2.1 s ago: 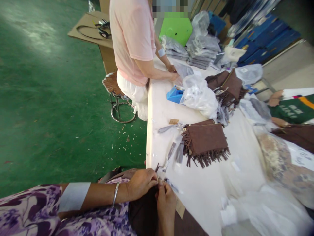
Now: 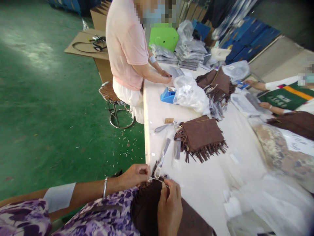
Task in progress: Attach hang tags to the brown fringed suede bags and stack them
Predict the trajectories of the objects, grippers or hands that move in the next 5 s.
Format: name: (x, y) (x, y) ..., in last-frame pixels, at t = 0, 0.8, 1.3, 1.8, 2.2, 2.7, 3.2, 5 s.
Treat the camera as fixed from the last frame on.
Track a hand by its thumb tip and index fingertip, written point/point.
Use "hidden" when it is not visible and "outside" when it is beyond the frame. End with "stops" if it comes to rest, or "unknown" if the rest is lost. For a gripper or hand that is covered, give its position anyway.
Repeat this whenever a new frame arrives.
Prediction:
brown fringed suede bag: (166, 213) (167, 211) (167, 211) (168, 213) (166, 210) (167, 215) (170, 214) (167, 201)
left hand: (149, 179)/(148, 178) (159, 179)/(157, 179) (156, 177)/(155, 178) (152, 184)/(157, 187) (156, 188)/(162, 178) (155, 194)/(163, 183) (157, 193)/(161, 186) (160, 179)/(163, 182)
right hand: (166, 186)/(164, 183) (160, 181)/(158, 181) (163, 182)/(160, 181) (164, 183)/(162, 182) (166, 187)/(168, 182) (163, 190)/(163, 186) (166, 187)/(164, 184) (173, 184)/(173, 184)

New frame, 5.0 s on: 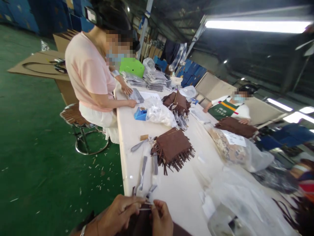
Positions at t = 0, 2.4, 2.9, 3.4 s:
brown fringed suede bag: (150, 227) hidden (184, 152) (184, 152)
right hand: (154, 203)/(154, 203) (187, 192)/(185, 185) unknown

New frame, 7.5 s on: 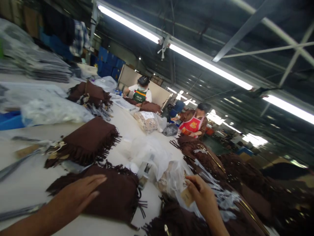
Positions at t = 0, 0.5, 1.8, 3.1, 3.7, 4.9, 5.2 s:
kraft paper hang tag with string: (187, 196) (123, 217) hidden hidden hidden (65, 234) (66, 234)
left hand: (99, 190)/(109, 180) (96, 218)/(99, 220) (45, 234)/outside (49, 229)/outside (36, 204)/(43, 203) (38, 213)/(43, 211) (40, 217)/(46, 210)
right hand: (188, 182)/(187, 180) (126, 196)/(126, 193) outside (50, 235)/outside (76, 192)/(76, 193) (59, 203)/(58, 209) (56, 203)/(55, 209)

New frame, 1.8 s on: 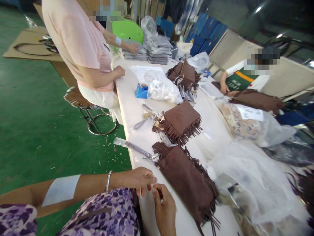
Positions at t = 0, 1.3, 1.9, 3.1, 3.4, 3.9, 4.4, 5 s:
left hand: (158, 182)/(154, 186) (158, 180)/(151, 188) (150, 154)/(152, 155) (152, 162)/(154, 163) (152, 164)/(154, 162) (151, 164)/(155, 165) (153, 165)/(156, 166) (151, 168)/(154, 167)
right hand: (156, 189)/(153, 189) (158, 184)/(156, 185) (170, 164)/(168, 163) (164, 167)/(162, 170) (163, 166)/(160, 168) (161, 165)/(158, 167) (162, 165)/(159, 166) (160, 166)/(157, 169)

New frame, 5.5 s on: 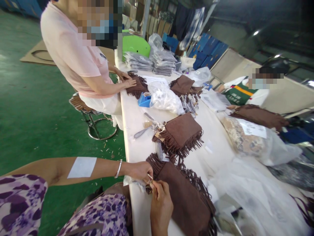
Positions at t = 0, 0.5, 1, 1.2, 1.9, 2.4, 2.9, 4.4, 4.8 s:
left hand: (148, 184)/(149, 184) (149, 186)/(146, 187) (150, 184)/(146, 185) (149, 179)/(148, 181) (147, 180)/(149, 182) (147, 181)/(147, 183) (137, 177)/(136, 179) (150, 185)/(146, 185) (149, 179)/(146, 182)
right hand: (154, 186)/(152, 183) (154, 186)/(154, 182) (154, 186)/(156, 177) (154, 185)/(157, 178) (156, 186)/(157, 179) (158, 193)/(159, 184) (152, 189)/(150, 184) stops

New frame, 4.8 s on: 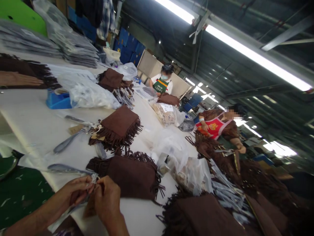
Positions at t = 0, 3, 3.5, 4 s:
brown fringed suede bag: (129, 176) (129, 176) (131, 171) (123, 134)
kraft paper hang tag with string: (90, 208) (57, 200) (70, 200) hidden
left hand: (93, 182)/(91, 187) (61, 169)/(67, 163) (124, 174)/(120, 166) (101, 141)/(109, 139)

